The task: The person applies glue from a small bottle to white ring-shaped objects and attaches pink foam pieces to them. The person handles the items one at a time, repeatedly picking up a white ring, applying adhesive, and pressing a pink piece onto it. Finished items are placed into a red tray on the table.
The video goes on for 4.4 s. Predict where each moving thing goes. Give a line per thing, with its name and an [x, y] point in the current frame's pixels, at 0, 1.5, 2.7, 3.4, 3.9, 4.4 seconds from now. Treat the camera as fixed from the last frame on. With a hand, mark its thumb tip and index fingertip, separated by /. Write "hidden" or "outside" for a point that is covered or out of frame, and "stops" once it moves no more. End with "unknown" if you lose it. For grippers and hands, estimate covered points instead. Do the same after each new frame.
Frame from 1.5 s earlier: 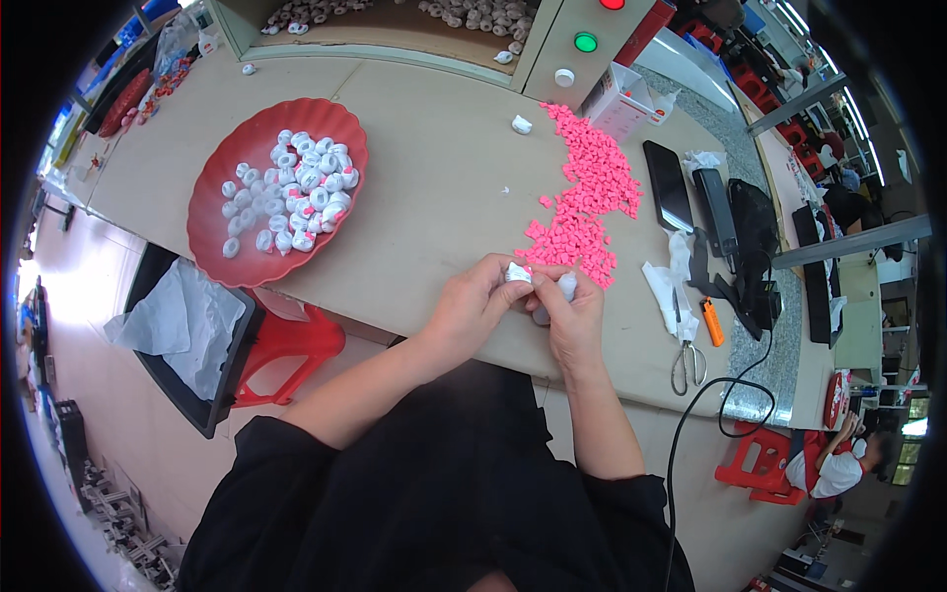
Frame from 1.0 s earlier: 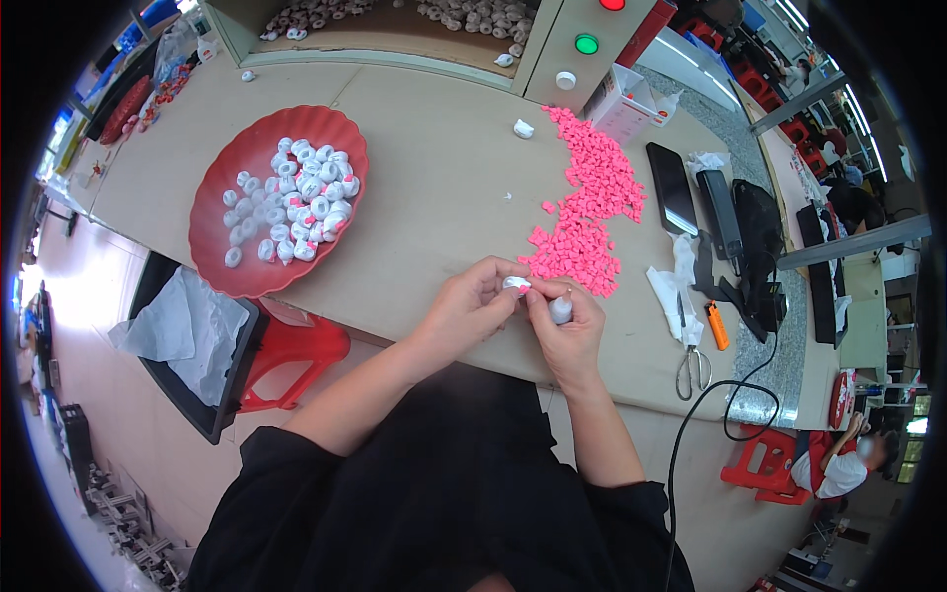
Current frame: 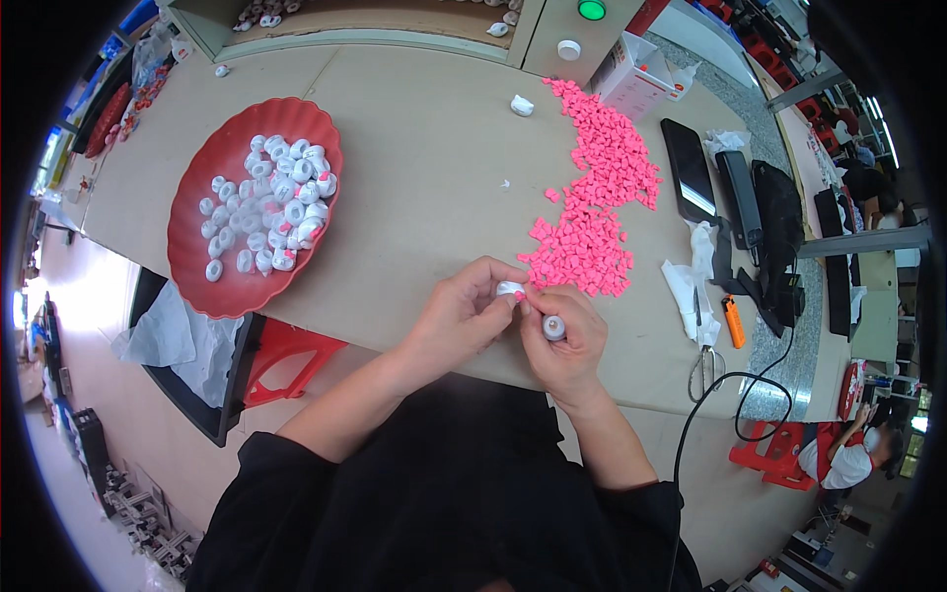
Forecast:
small glue bottle: [553, 326] [564, 308] [623, 280] [568, 314] stops
white plastic ring: [521, 105] [521, 105] [489, 270] stops
left hand: [511, 297]/[525, 282] [513, 291]/[526, 270] [496, 281]/[504, 247] [496, 283]/[499, 257] stops
right hand: [527, 309]/[531, 293] [528, 296]/[528, 284] [616, 281]/[626, 259] [549, 322]/[577, 300] [546, 316]/[576, 297] [545, 314]/[575, 295]

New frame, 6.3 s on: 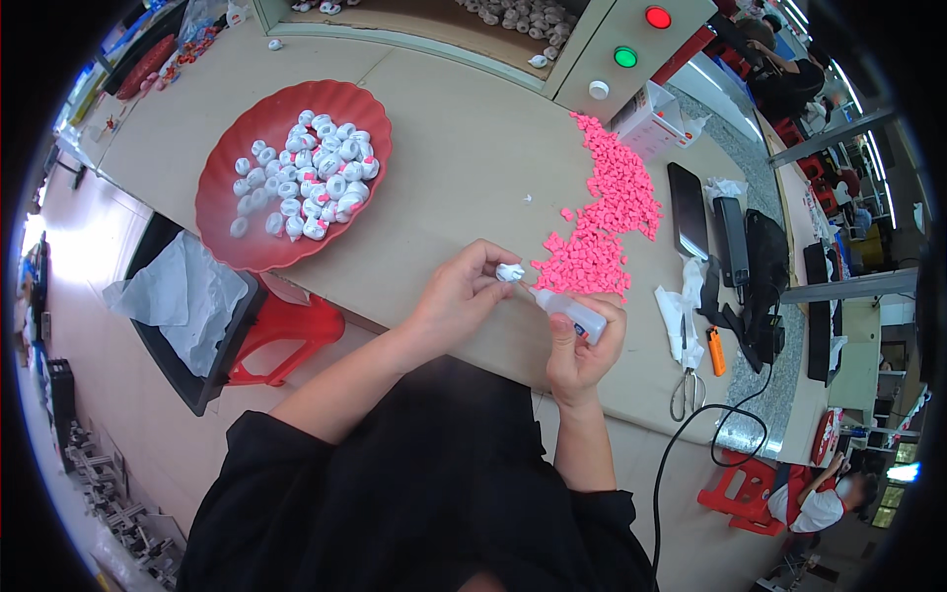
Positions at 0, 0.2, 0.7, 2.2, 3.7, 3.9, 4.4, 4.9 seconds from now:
small glue bottle: [571, 312] [608, 305] [626, 289] [602, 314] [611, 330] [597, 321] [592, 317] [612, 319]
white plastic ring: [509, 272] [509, 271] [507, 271] [504, 264] [528, 285] stops
left hand: [506, 286]/[514, 265] [509, 285]/[513, 264] [510, 285]/[511, 261] [506, 278]/[507, 257] [531, 299]/[537, 275] stops
right hand: [550, 314]/[578, 301] [605, 305]/[614, 295] [610, 293]/[627, 276] [589, 302]/[600, 299] [589, 316]/[595, 309] [575, 313]/[584, 303] [582, 308]/[589, 299] [576, 309]/[578, 304]

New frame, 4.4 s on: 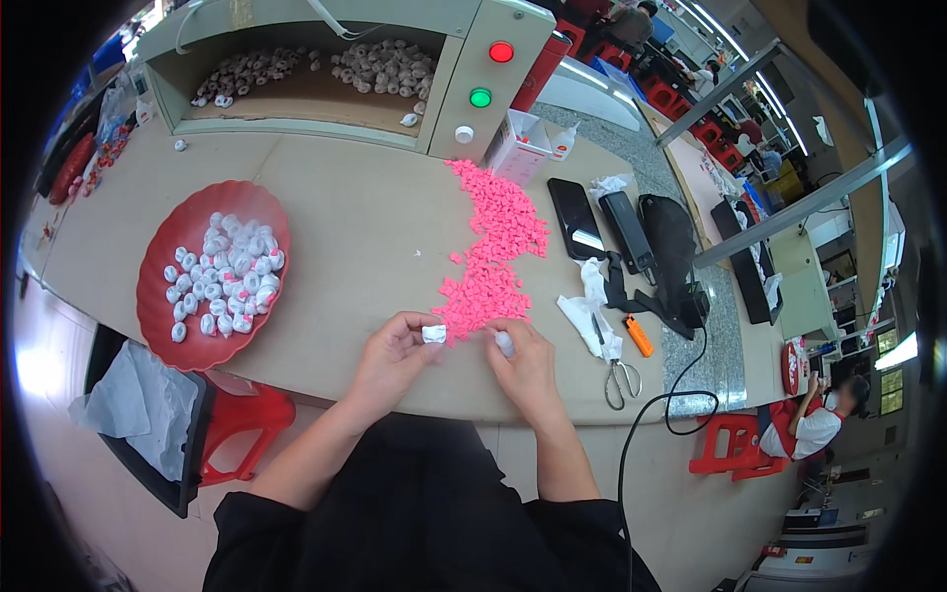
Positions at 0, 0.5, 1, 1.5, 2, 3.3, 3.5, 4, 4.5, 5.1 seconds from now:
small glue bottle: [503, 342] [518, 339] [497, 351] [496, 348] [493, 343] [493, 354] [492, 354] [494, 350] [492, 348] [485, 364]
small pink foam piece: hidden [477, 336] [454, 349] stops
left hand: [441, 344]/[439, 322] [439, 348]/[440, 324] [446, 353]/[454, 330] stops
right hand: [492, 337]/[496, 327] [483, 339]/[484, 335] [460, 351]/[467, 345] [459, 349]/[462, 340] [457, 347]/[460, 340] [465, 347]/[462, 341] [461, 349]/[462, 342] [457, 351]/[463, 344] [456, 346]/[459, 336] [457, 354]/[456, 341]

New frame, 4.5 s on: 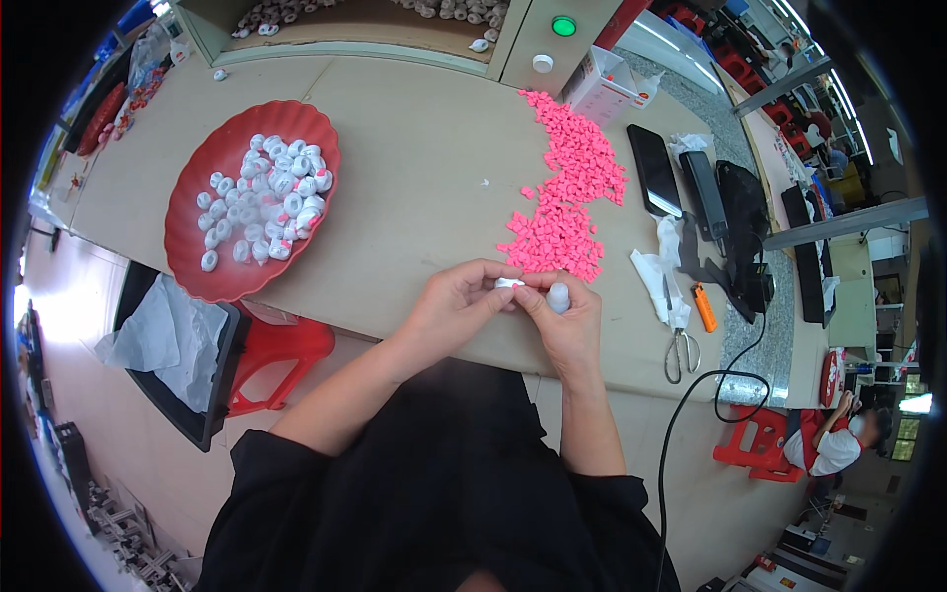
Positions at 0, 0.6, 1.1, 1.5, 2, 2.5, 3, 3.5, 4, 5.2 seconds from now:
small glue bottle: [558, 297] [549, 314] [556, 308] [563, 305] [549, 327] [551, 323] [566, 306] [552, 320] [586, 305] [614, 294]
white plastic ring: [507, 284] [503, 285] [509, 281] [516, 278] [513, 289] [513, 288] [518, 285] [509, 285] [389, 203] hidden
small pink foam piece: [516, 289] [511, 291] [516, 287] [523, 282] [519, 295] [521, 292] [520, 292] [519, 291] [405, 202] hidden
bunch of white plastic rings: hidden hidden hidden hidden hidden hidden hidden outside outside [452, 40]
left hand: [509, 291]/[521, 275] [502, 294]/[514, 278] [509, 286]/[520, 269] [512, 289]/[523, 277] [511, 300]/[521, 284] [516, 295]/[525, 281] [512, 281]/[522, 290] [515, 293]/[528, 284] [391, 216]/[384, 187] [475, 15]/[468, 10]
right hand: [519, 290]/[523, 280] [519, 299]/[520, 284] [523, 293]/[526, 280] [530, 290]/[532, 283] [525, 304]/[529, 294] [524, 300]/[532, 290] [532, 292]/[530, 290] [523, 298]/[528, 290] [556, 289]/[566, 270] [608, 291]/[601, 283]

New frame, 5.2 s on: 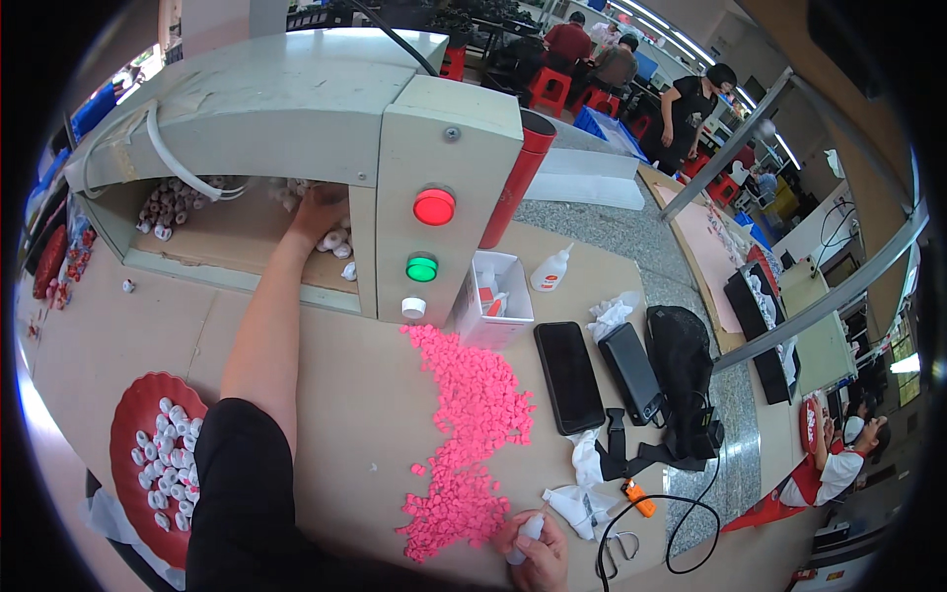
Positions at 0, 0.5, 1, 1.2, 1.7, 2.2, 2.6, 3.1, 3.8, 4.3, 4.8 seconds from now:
small glue bottle: [525, 539] [527, 541] [529, 540] [527, 542] [531, 541] [530, 547] [529, 539] [520, 534] [550, 524] [498, 567] [489, 575]
white plastic ring: hidden hidden hidden hidden hidden hidden hidden hidden [382, 544] [408, 557] [405, 551]
bunch of white plastic rings: [334, 240] [333, 264] [330, 266] [332, 275] [328, 323] [368, 408] [365, 415] [387, 433] [373, 453] stops
left hand: [356, 201]/[351, 190] [357, 213]/[358, 201] [365, 203]/[362, 190] [366, 211]/[362, 199] [355, 270]/[353, 262] [392, 367]/[388, 356] [280, 354]/[272, 337] [346, 413]/[336, 394] [385, 555]/[396, 522] [414, 568]/[413, 543] [410, 562]/[413, 535]
right hand: [517, 541]/[513, 526] [518, 543]/[512, 526] [521, 541]/[518, 523] [516, 545]/[512, 526] [524, 545]/[519, 527] [528, 545]/[518, 527] [529, 537]/[519, 519] [522, 536]/[516, 500] [566, 529]/[554, 510] [508, 571]/[503, 549] [491, 583]/[498, 557]

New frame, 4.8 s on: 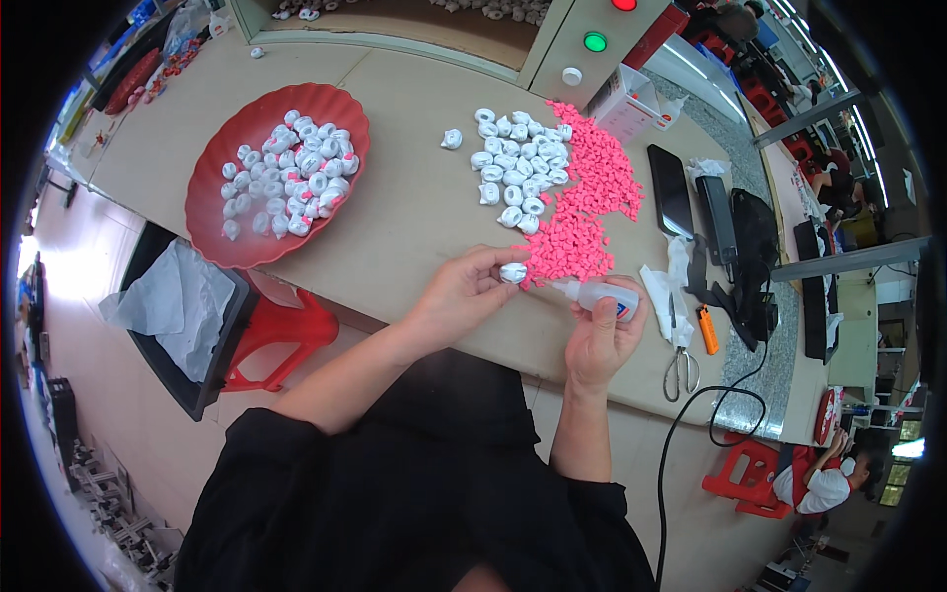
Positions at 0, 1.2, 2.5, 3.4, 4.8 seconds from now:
small glue bottle: [602, 297] [587, 305] stops
right hand: [608, 299]/[613, 283] [582, 308]/[598, 291] [569, 309]/[593, 295] [577, 309]/[596, 296] [578, 304]/[597, 294]

